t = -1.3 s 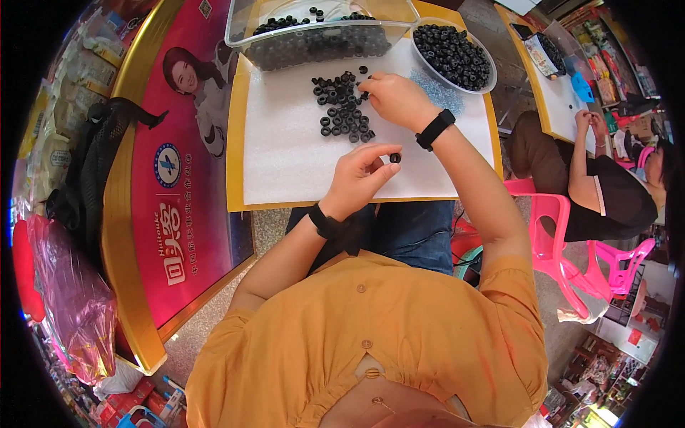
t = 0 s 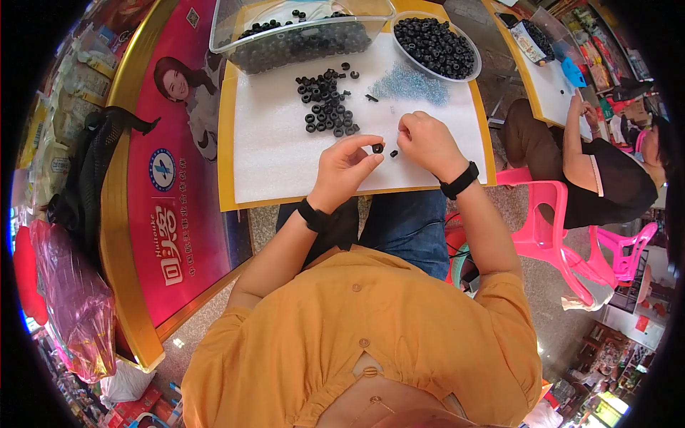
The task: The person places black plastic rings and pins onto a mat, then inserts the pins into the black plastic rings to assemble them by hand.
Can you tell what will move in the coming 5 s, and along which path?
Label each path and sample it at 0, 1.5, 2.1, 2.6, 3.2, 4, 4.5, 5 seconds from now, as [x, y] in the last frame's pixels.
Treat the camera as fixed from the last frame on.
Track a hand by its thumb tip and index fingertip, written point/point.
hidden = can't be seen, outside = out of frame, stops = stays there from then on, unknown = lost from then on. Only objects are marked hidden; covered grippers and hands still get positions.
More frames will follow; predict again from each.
right hand: [405, 132]/[405, 130] [396, 151]/[394, 149] [390, 151]/[390, 149] [404, 137]/[402, 138] [381, 143]/[384, 145] [391, 134]/[391, 139] [399, 156]/[391, 150] [407, 161]/[399, 151]

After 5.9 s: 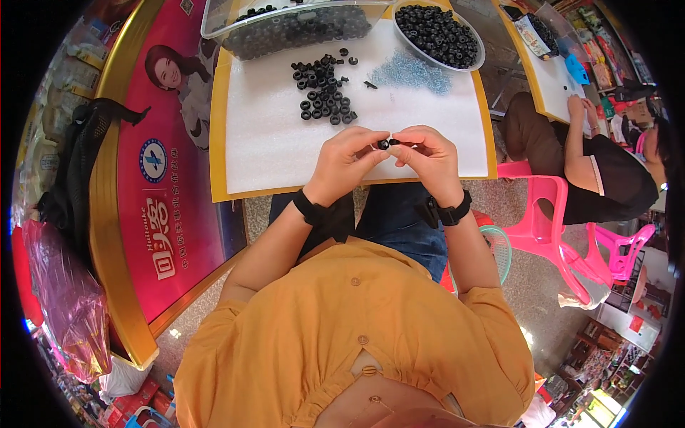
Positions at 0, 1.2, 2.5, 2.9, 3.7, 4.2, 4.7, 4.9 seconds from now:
black plastic ring: [383, 144] [397, 162] [398, 163] hidden hidden hidden hidden hidden
small black plastic pin: [394, 142] [404, 162] hidden hidden hidden hidden hidden hidden
small black plastic pin: hidden hidden hidden hidden [357, 86] [370, 85] [373, 92] [375, 95]
left hand: [384, 153]/[387, 134] [396, 171]/[404, 149] [399, 172]/[408, 152] [372, 140]/[378, 128] [387, 147]/[393, 142] stops
right hand: [396, 150]/[394, 138] [412, 156]/[396, 149] [411, 158]/[387, 158] [427, 84]/[426, 81] [363, 89]/[359, 82] [374, 95]/[379, 91] [359, 104]/[355, 93] [354, 104]/[352, 93]

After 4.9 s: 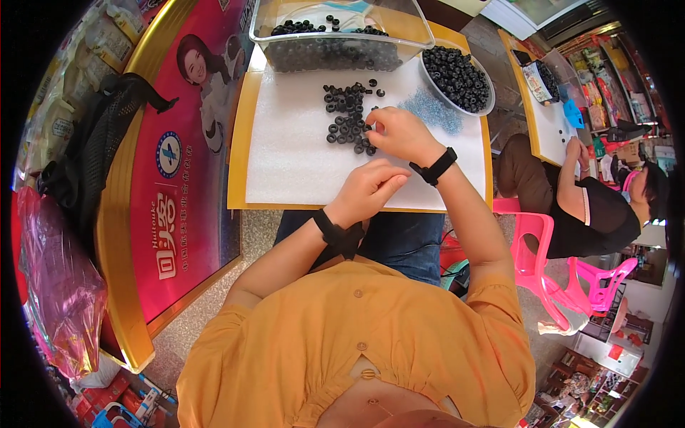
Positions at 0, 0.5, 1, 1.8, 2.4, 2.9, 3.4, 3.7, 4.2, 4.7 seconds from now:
black plastic ring: [368, 127] [392, 162] [398, 167] [395, 169] [391, 163] stops
small black plastic pin: [396, 128] [399, 137] [399, 137] [399, 137] [399, 137] [399, 137] [399, 137] [399, 137] [399, 136] [417, 158]
left hand: [403, 180]/[408, 174] [391, 168]/[390, 154] [391, 175]/[396, 159] [395, 178]/[400, 162] [392, 174]/[395, 157] stops
right hand: [373, 133]/[372, 123] [398, 159]/[392, 159] [403, 172]/[396, 165] [406, 166]/[395, 178] [408, 155]/[399, 163] [410, 133]/[411, 129] [402, 165]/[399, 160] [405, 167]/[398, 159] [401, 138]/[400, 130] [417, 162]/[411, 152]

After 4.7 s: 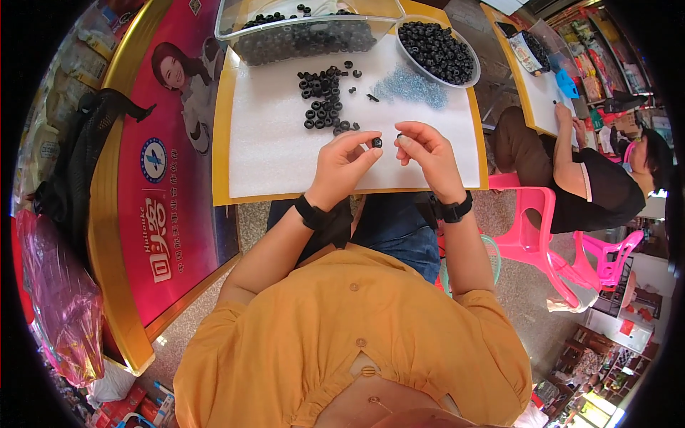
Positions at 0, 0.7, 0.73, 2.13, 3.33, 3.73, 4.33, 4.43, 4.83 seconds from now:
black plastic ring: [377, 142] [381, 153] stops
small black plastic pin: [400, 136] [387, 151] [387, 151] [392, 150] hidden hidden [392, 156] [391, 156] hidden
left hand: [378, 153]/[380, 136] [384, 160]/[386, 145] [384, 160]/[386, 145] [386, 162]/[387, 145] [383, 165]/[388, 148] [382, 165]/[384, 149] stops
right hand: [402, 140]/[395, 130] [391, 155]/[389, 149] [391, 156]/[389, 149] [398, 155]/[394, 144] [394, 152]/[384, 152] [389, 148]/[380, 158] [397, 149]/[382, 154] [398, 150]/[381, 154] [391, 147]/[382, 156]

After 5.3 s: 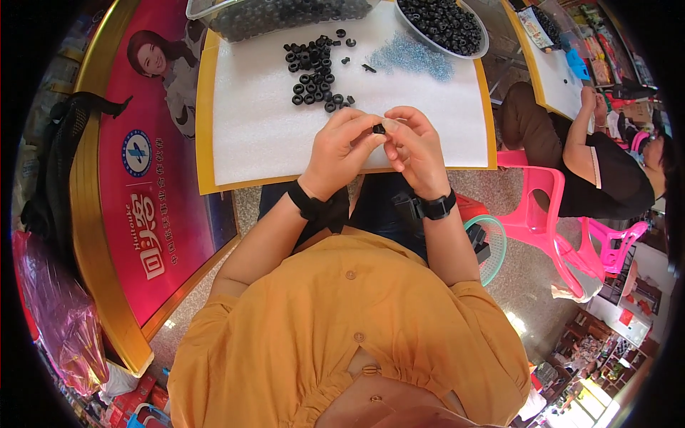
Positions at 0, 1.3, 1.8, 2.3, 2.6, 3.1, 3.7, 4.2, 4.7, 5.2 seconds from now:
right hand: [390, 122]/[384, 122] [397, 131]/[389, 126] [395, 128]/[384, 140] [383, 124]/[378, 132] [378, 121]/[372, 130] [384, 120]/[378, 134] [390, 122]/[376, 131] [391, 113]/[374, 134] stops

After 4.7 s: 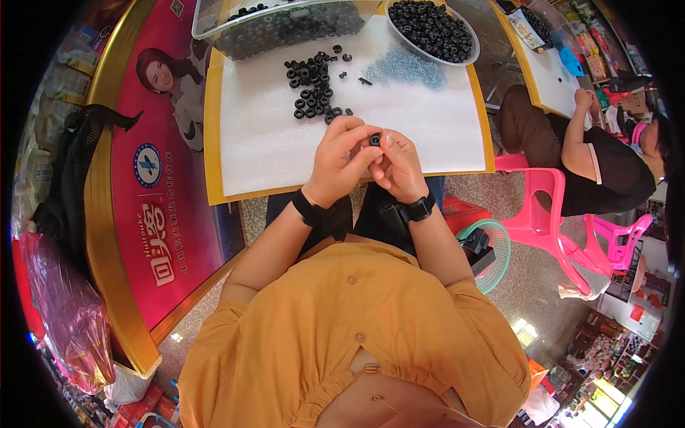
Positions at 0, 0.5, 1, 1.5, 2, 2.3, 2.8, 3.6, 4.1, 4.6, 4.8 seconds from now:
right hand: [391, 133]/[369, 143] [390, 132]/[369, 145] [391, 130]/[370, 142] [386, 131]/[370, 139] [387, 131]/[377, 133] [388, 132]/[380, 135] [384, 130]/[374, 138] [385, 125]/[380, 136] [442, 39]/[449, 33] [442, 29]/[445, 20] [450, 45]/[455, 34]

